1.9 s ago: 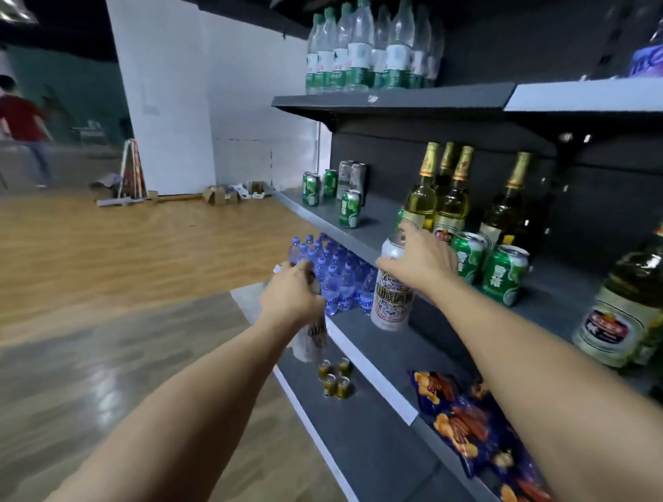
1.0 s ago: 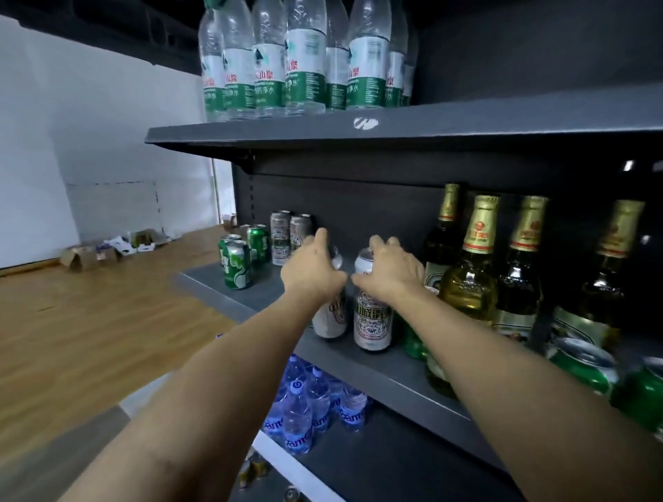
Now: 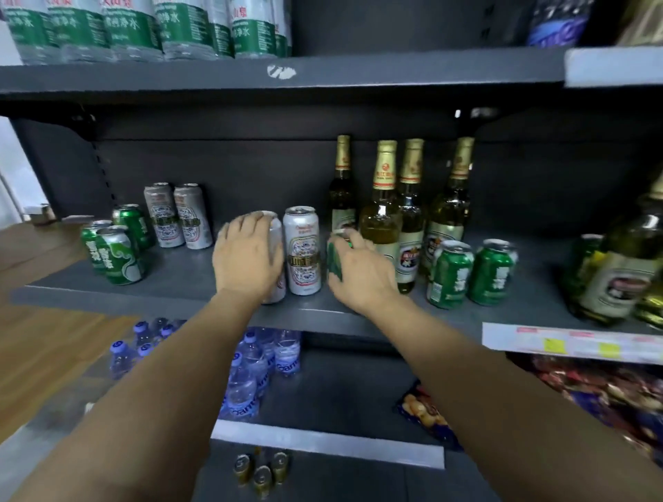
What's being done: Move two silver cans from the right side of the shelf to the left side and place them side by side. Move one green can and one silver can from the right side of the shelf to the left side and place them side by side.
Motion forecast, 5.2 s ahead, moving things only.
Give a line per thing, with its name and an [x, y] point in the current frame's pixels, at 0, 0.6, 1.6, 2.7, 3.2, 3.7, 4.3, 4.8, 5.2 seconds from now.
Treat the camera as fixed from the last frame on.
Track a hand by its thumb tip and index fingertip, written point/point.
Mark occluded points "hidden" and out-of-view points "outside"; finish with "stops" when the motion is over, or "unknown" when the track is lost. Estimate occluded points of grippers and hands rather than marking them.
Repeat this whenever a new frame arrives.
left hand: [275, 240]/[264, 218] outside outside outside outside outside outside outside outside
right hand: [327, 268]/[330, 231] outside outside outside outside outside outside outside outside

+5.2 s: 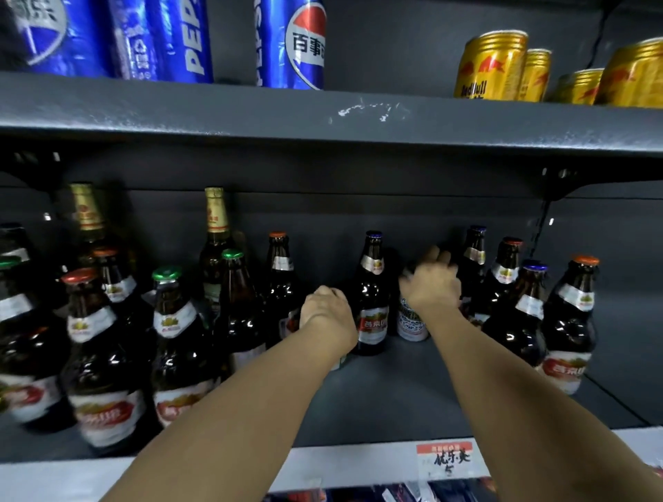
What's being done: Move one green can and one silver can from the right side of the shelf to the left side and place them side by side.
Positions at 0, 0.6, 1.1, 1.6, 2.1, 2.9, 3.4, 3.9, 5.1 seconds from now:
tall silver beer can: [412, 305] [391, 362] outside outside outside outside outside outside outside
green beer can: [334, 347] [319, 384] outside hidden hidden hidden outside outside outside
left hand: [342, 325]/[326, 285] [342, 352]/[312, 310] outside unknown
right hand: [405, 272]/[437, 251] [379, 311]/[409, 295] [19, 496]/[112, 437] unknown

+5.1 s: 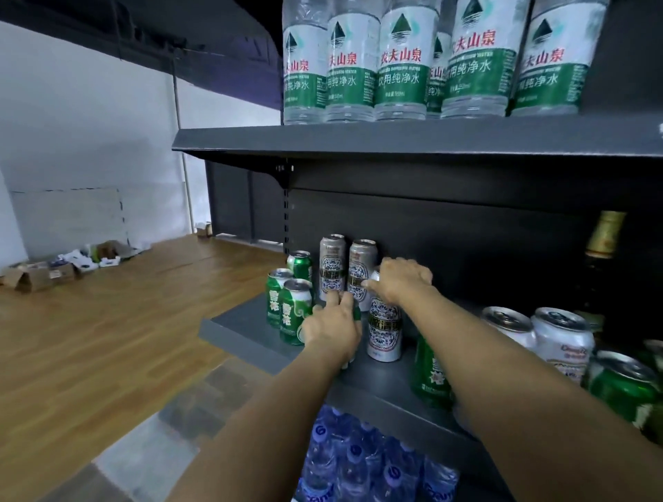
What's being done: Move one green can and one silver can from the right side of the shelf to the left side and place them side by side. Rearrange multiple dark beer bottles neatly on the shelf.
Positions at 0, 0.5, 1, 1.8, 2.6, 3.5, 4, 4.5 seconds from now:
left hand: [357, 318]/[345, 299] [366, 347]/[363, 317] outside unknown
right hand: [361, 278]/[387, 262] [389, 323]/[407, 303] unknown

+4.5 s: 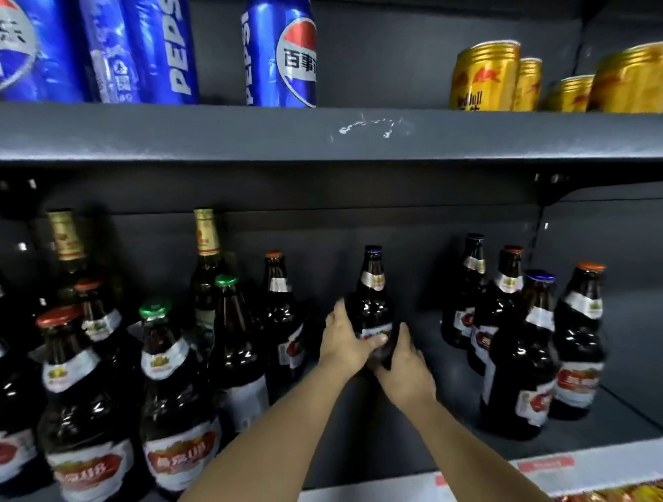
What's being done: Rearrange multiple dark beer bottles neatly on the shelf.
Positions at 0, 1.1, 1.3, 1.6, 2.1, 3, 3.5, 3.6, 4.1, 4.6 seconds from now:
dark beer bottle with blue cap: [523, 357] [523, 357] [523, 357] [523, 357] [493, 352] [411, 305] [402, 296] [402, 295] [400, 290] [400, 290]
left hand: [385, 338]/[342, 298] [383, 325]/[344, 300] [372, 318]/[338, 304] [469, 368]/[450, 333] [514, 382]/[467, 344] [387, 315]/[339, 286] [379, 317]/[346, 286] [378, 318]/[348, 289] [400, 336]/[380, 315] [469, 363]/[446, 336]
right hand: [369, 358]/[403, 320] [377, 356]/[381, 323] [404, 354]/[394, 333] [486, 317]/[471, 297] [488, 299]/[504, 286] [397, 315]/[427, 295] [386, 308]/[421, 284] [384, 307]/[419, 284] [447, 342]/[451, 320] [555, 339]/[619, 321]

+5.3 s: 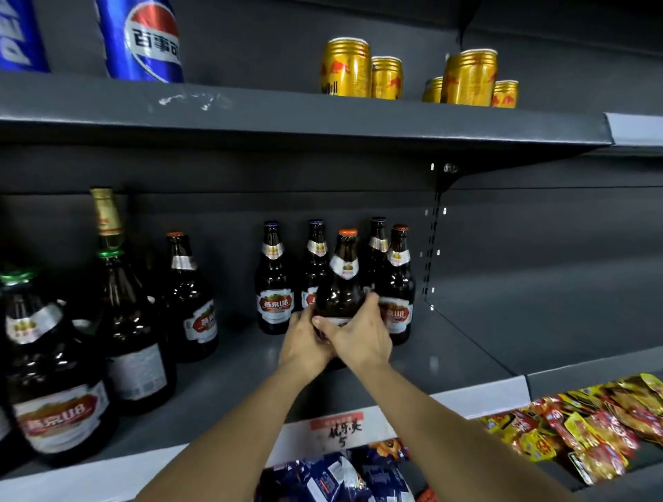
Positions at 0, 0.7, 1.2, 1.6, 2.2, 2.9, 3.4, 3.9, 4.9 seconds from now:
dark beer bottle with orange cap: [342, 298] [322, 294] [326, 290] stops
dark beer bottle with orange cap: [187, 298] [187, 298] [187, 298] [187, 298] [187, 298] [187, 298] [190, 296] [222, 290] [215, 281]
left hand: [346, 338]/[328, 311] [324, 322]/[307, 305] [326, 336]/[313, 307] [332, 341]/[311, 308] [330, 341]/[310, 308] [232, 362]/[208, 335] [245, 334]/[195, 338] [246, 342]/[213, 323] [230, 365]/[223, 341]
right hand: [312, 317]/[358, 299] [308, 319]/[335, 294] [314, 315]/[339, 295] [376, 300]/[419, 281] [377, 307]/[408, 285] [257, 294]/[262, 277] [181, 265]/[197, 254] [201, 259]/[224, 252] [107, 297]/[153, 256]

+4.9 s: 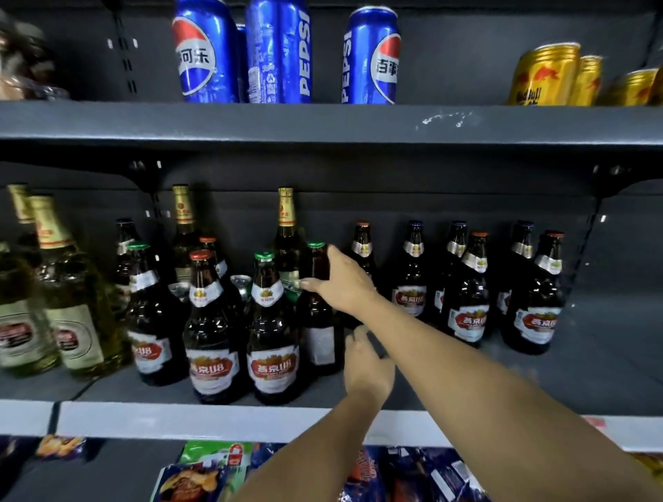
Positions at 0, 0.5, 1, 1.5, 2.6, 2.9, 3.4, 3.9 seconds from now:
dark beer bottle with green cap: [319, 311] [382, 300] [373, 296] stops
dark beer bottle with green cap: [271, 329] [271, 329] [271, 329] [271, 329] [288, 327] [400, 311] [418, 307] [415, 293]
dark beer bottle with red cap: [210, 329] [210, 329] [210, 329] [210, 329] [213, 326] [298, 317] [338, 314] [338, 311]
left hand: [383, 349]/[373, 326] [408, 340]/[358, 314] [373, 333]/[351, 305] [371, 334]/[348, 307] [243, 339]/[194, 336] [329, 332]/[283, 328] [365, 326]/[320, 328] [364, 330]/[321, 327]
right hand: [301, 277]/[326, 246] [359, 264]/[397, 253] [357, 311]/[385, 291] [353, 300]/[391, 278] [264, 343]/[307, 308] [375, 321]/[416, 285] [394, 318]/[429, 283] [401, 298]/[433, 268]

